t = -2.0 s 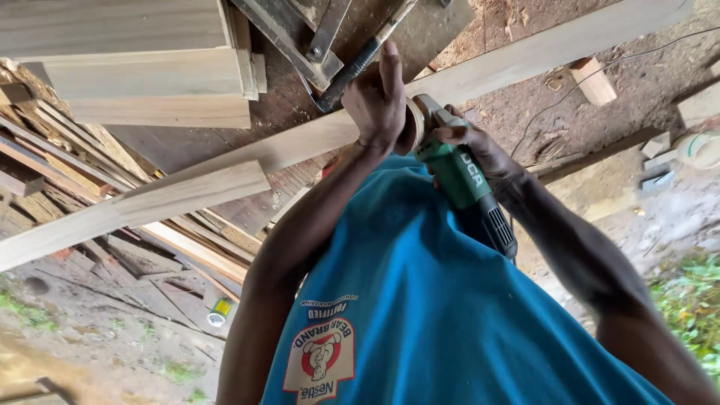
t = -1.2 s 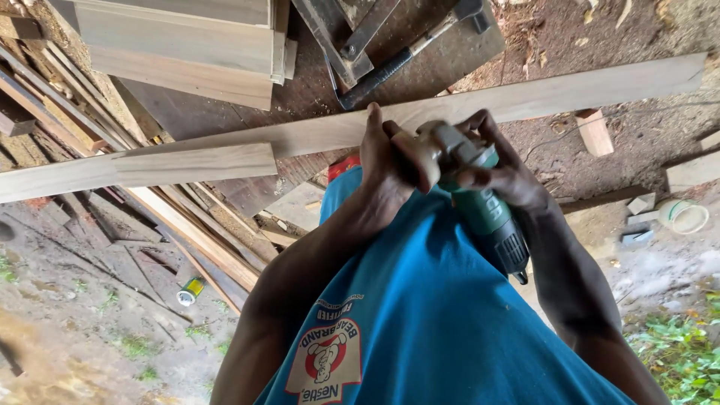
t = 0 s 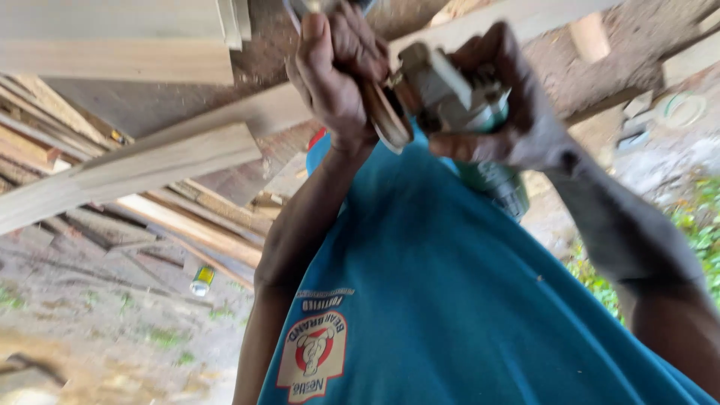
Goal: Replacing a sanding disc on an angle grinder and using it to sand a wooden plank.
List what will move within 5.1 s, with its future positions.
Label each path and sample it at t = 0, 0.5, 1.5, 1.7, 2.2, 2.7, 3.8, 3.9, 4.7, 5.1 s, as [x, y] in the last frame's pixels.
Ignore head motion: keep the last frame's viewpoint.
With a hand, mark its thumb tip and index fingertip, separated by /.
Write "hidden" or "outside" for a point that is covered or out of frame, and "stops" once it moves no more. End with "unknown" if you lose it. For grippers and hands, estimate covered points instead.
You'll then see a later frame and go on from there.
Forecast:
green angle grinder: [472, 124] [463, 117] [491, 98] [495, 106] [484, 106] [485, 124] [487, 135] [487, 138] [470, 138] [466, 165]
reddish-brown sanding disc: [386, 115] [375, 107] [420, 25] [454, 30] [477, 24] [402, 105] [411, 87] [419, 80] [440, 70] [426, 101]
left hand: [311, 18]/[370, 73] [321, 55]/[386, 50] outside outside [453, 56]/[433, 14] [347, 17]/[379, 56] outside/[389, 54] outside/[395, 48] [417, 49]/[419, 14] [470, 187]/[411, 136]
right hand: [439, 149]/[468, 71] [428, 158]/[469, 63] [475, 75]/[509, 16] [525, 50]/[480, 28] [523, 44]/[450, 36] [469, 130]/[472, 54] [465, 114]/[473, 64] [482, 100]/[459, 65] [477, 77]/[409, 98] [431, 131]/[416, 100]

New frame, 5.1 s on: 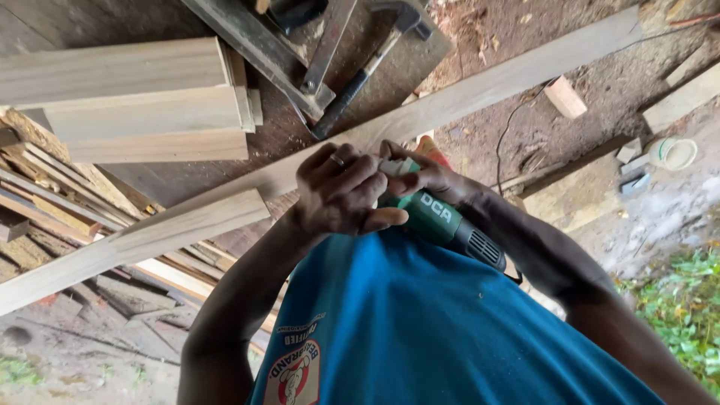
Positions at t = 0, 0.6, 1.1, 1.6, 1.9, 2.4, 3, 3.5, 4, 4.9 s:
green angle grinder: [433, 214] [434, 216] [416, 198] [409, 202] [428, 183] [430, 184] [397, 190] [412, 173] [439, 192] [434, 176]
reddish-brown sanding disc: [374, 164] [365, 196] [345, 193] [337, 218] [344, 193] [353, 163] [341, 196] [343, 174] [367, 150] [405, 112]
left hand: [409, 224]/[368, 190] [348, 183]/[361, 189] [312, 143]/[325, 167] [286, 153]/[329, 193] [356, 214]/[358, 205] [289, 96]/[332, 108] [305, 110]/[336, 160] [293, 133]/[332, 164] [417, 161]/[391, 165] [384, 101]/[405, 69]
right hand: [400, 188]/[385, 165] [394, 199]/[396, 170] [390, 213]/[394, 165] [410, 237]/[408, 171] [415, 205]/[430, 149] [402, 186]/[408, 142] [390, 222]/[390, 162] [397, 201]/[415, 141] [418, 176]/[416, 136] [437, 127]/[383, 142]

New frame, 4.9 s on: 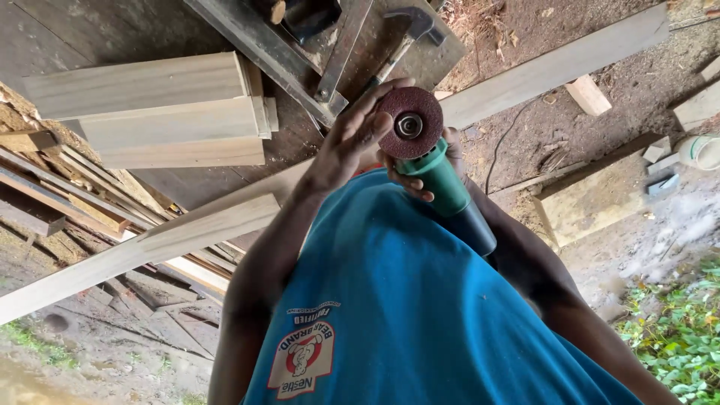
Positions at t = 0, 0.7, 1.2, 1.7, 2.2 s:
green angle grinder: [441, 182] [432, 184] [558, 130] [585, 235] [562, 265]
reddish-brown sanding disc: [408, 124] [380, 142] [574, 48] [657, 209] [613, 254]
left hand: [387, 115]/[409, 81] [358, 114]/[382, 98] [467, 195]/[481, 159] [494, 235]/[537, 219] [521, 260]/[520, 253]
right hand: [444, 133]/[390, 148] [448, 155]/[395, 169] [504, 152]/[545, 134] [572, 223]/[583, 227] [574, 255]/[571, 252]

